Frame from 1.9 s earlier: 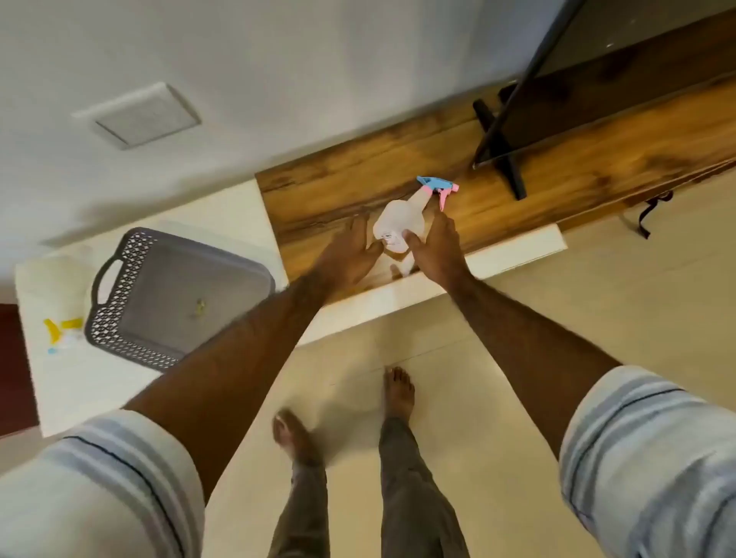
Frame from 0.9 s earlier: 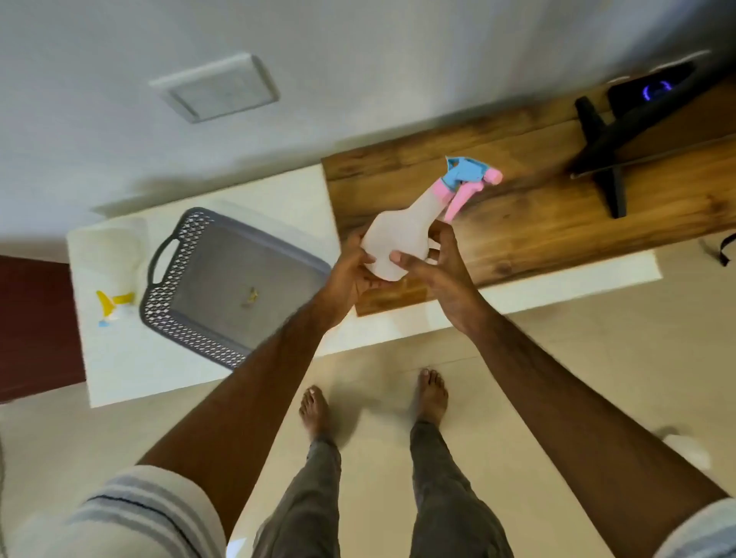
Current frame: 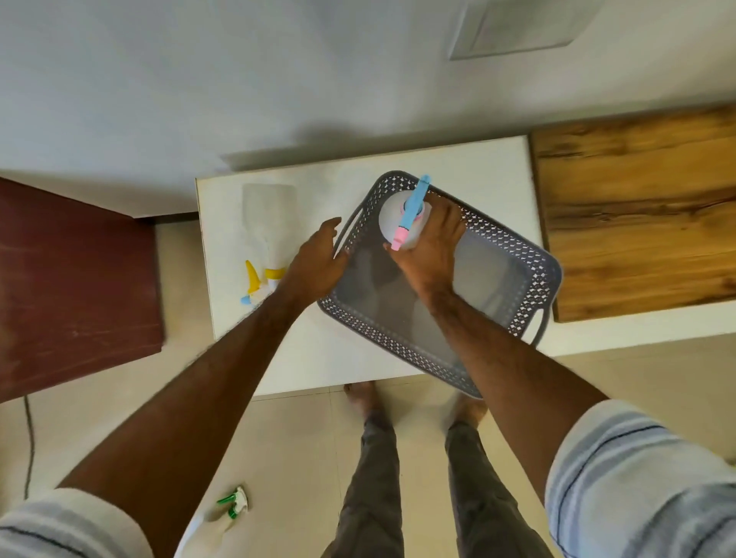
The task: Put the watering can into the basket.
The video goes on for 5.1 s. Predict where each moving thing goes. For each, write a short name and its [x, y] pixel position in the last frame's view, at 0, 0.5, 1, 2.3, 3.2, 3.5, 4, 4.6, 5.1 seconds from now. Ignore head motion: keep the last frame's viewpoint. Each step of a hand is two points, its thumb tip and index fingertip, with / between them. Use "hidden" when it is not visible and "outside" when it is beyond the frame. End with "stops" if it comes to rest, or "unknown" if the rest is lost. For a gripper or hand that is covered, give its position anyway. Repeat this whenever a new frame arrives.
spray bottle with blue head and pink trigger: [405, 217] [373, 229] stops
spray bottle with yellow trigger and blue nozzle: [271, 230] [271, 230] [271, 230] [273, 230] [281, 329] [345, 362] [439, 239] [423, 224] [424, 226]
gray perforated plastic basket: [439, 284] [435, 283] [434, 289] [437, 274] [437, 274] [437, 274] [434, 266] [433, 265] [435, 260]
left hand: [346, 249]/[339, 220] [345, 249]/[345, 230] [352, 269]/[340, 247] [276, 284]/[244, 259] [266, 375]/[306, 397] [323, 371]/[359, 406] [353, 272]/[327, 249] [345, 268]/[332, 255] [296, 385]/[292, 362]
right hand: [386, 250]/[426, 209] [424, 268]/[468, 222] [519, 317]/[529, 304] [409, 331]/[393, 328] [308, 353]/[268, 302] [359, 381]/[330, 352] [439, 256]/[437, 228] [434, 237]/[425, 208] [440, 360]/[435, 345]

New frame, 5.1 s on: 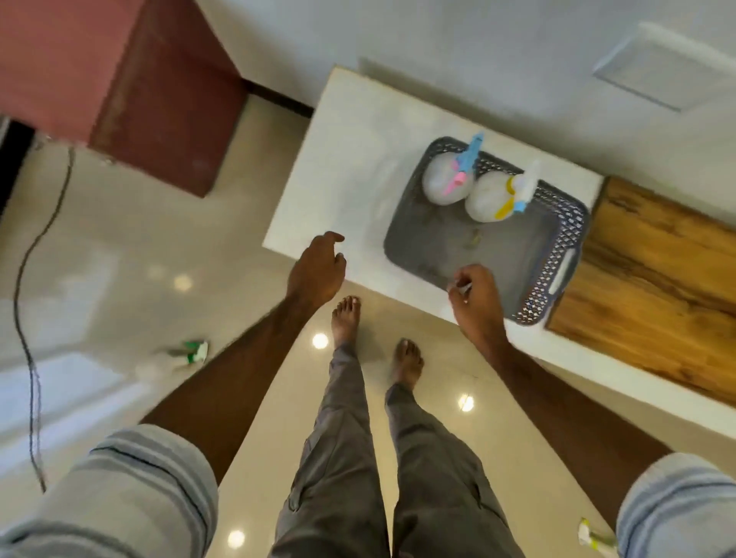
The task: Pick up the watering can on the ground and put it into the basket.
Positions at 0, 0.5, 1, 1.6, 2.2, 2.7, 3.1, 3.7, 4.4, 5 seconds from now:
spray bottle with green trigger: [164, 362] [164, 362] [164, 362] [155, 372] [148, 332] [458, 274] [537, 246] [537, 216] [539, 224] [539, 224]
gray perforated plastic basket: [485, 230] [485, 230] [485, 230] [485, 230] [485, 230] [485, 230] [476, 235] [467, 233] [451, 219] [451, 219]
left hand: [339, 256]/[341, 240] [170, 411]/[167, 396] [128, 407]/[117, 400] [116, 389]/[124, 391] [130, 380]/[104, 341] [378, 259]/[380, 220] [416, 222]/[411, 186] [401, 216]/[399, 186] [361, 326]/[345, 288] outside
right hand: [455, 294]/[456, 282] [217, 374]/[207, 369] [154, 385]/[154, 373] [128, 371]/[140, 368] [94, 344]/[111, 314] [452, 298]/[464, 261] [537, 257]/[558, 235] [532, 230]/[554, 203] [402, 354]/[409, 309] outside

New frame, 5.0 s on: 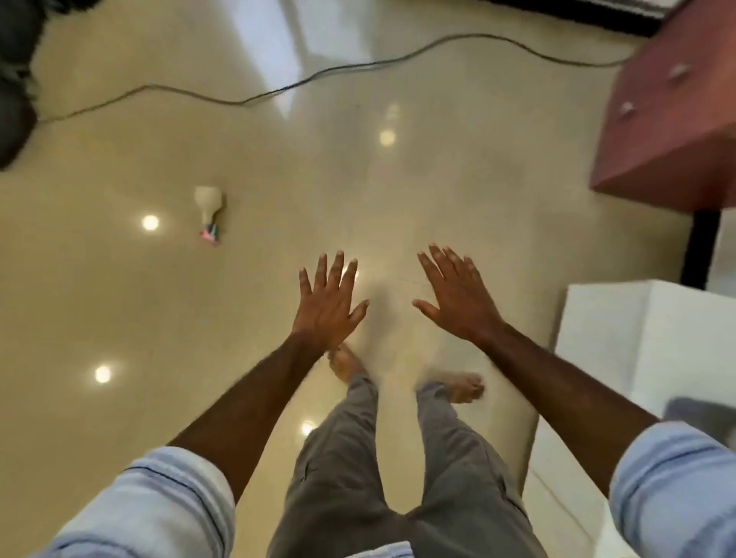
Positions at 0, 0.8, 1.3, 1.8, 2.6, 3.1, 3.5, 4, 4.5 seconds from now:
spray bottle with pink head and blue trigger: [208, 207] [208, 207] [208, 207] [196, 207] [128, 130] [578, 383] outside outside outside
gray perforated plastic basket: [701, 416] [701, 416] [701, 416] [701, 416] [701, 416] [701, 416] [701, 416] [701, 416] [709, 495]
left hand: [367, 298]/[350, 260] [166, 232]/[153, 225] [189, 236]/[179, 225] [163, 216]/[152, 215] [117, 71]/[170, 93] [588, 432]/[602, 392] outside outside outside
right hand: [414, 302]/[424, 253] [198, 204]/[176, 191] [217, 200]/[190, 198] [200, 213]/[191, 196] [117, 79]/[156, 60] [637, 422]/[671, 406] outside outside outside

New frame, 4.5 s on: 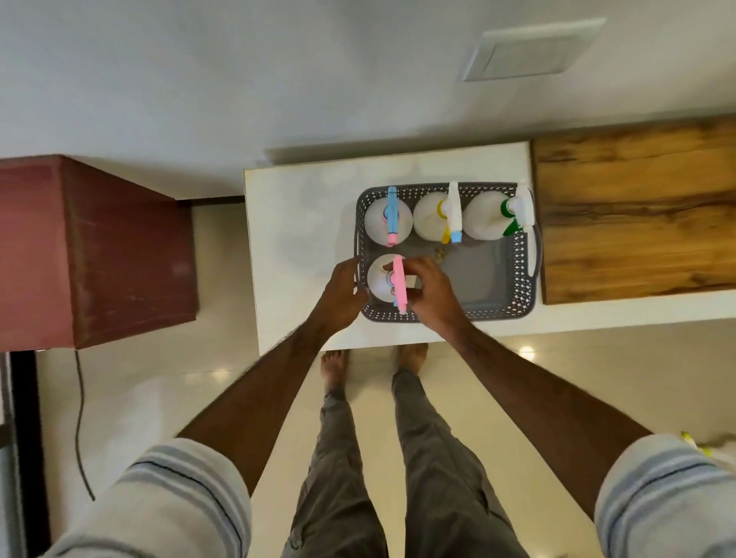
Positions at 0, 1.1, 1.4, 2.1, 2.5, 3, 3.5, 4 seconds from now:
left hand: [368, 287]/[360, 258] [515, 546]/[545, 495] outside outside outside outside outside outside
right hand: [397, 295]/[395, 274] outside outside outside outside outside outside outside

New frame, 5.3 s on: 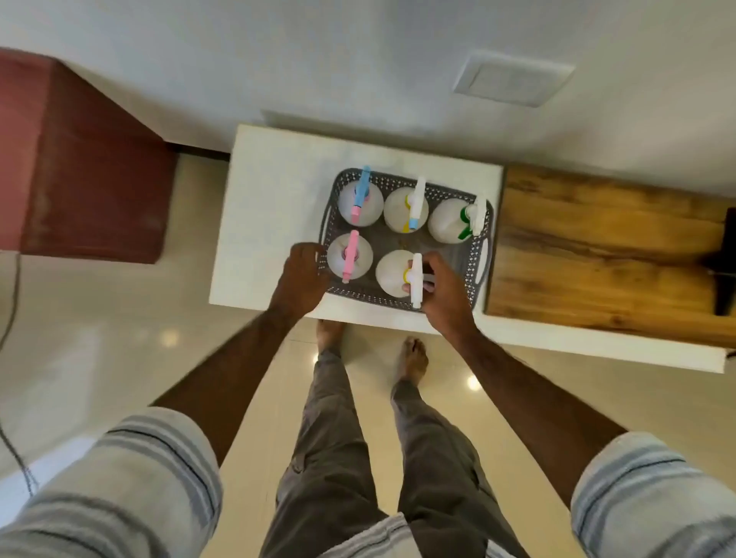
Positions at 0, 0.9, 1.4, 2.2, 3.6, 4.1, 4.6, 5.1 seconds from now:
spray bottle with yellow nozzle and collar: [624, 496] [624, 496] [624, 496] [624, 496] outside outside outside [494, 361]
left hand: [329, 272]/[322, 254] [352, 326]/[346, 308] outside/[668, 503] outside outside outside outside [398, 389]/[400, 374]
right hand: [405, 290]/[414, 269] [448, 334]/[473, 301] outside outside outside outside outside [497, 384]/[502, 347]

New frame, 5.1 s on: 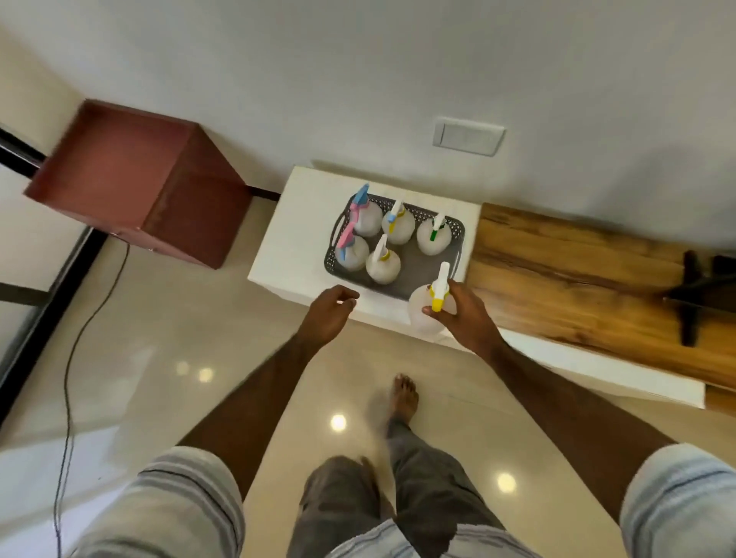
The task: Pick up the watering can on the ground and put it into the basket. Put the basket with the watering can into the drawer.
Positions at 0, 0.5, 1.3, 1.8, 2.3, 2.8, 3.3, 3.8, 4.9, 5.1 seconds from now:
spray bottle with yellow nozzle and collar: [431, 306] [421, 275] stops
white cabinet drawer: [333, 311] [333, 311] [333, 311] [333, 311] [333, 311] [372, 311] [354, 348] [338, 369] [313, 374] [313, 374]
left hand: [352, 301]/[357, 297] [338, 251]/[329, 235] [336, 262]/[334, 240] [338, 328]/[366, 319] [348, 314]/[374, 323] unknown
right hand: [425, 312]/[435, 292] [414, 279]/[426, 265] [407, 285]/[427, 266] [377, 373]/[391, 364] [364, 351]/[356, 350] [369, 327]/[363, 317] [364, 360]/[383, 369] [322, 388]/[351, 388] [318, 400]/[346, 396] [366, 341]/[386, 333]

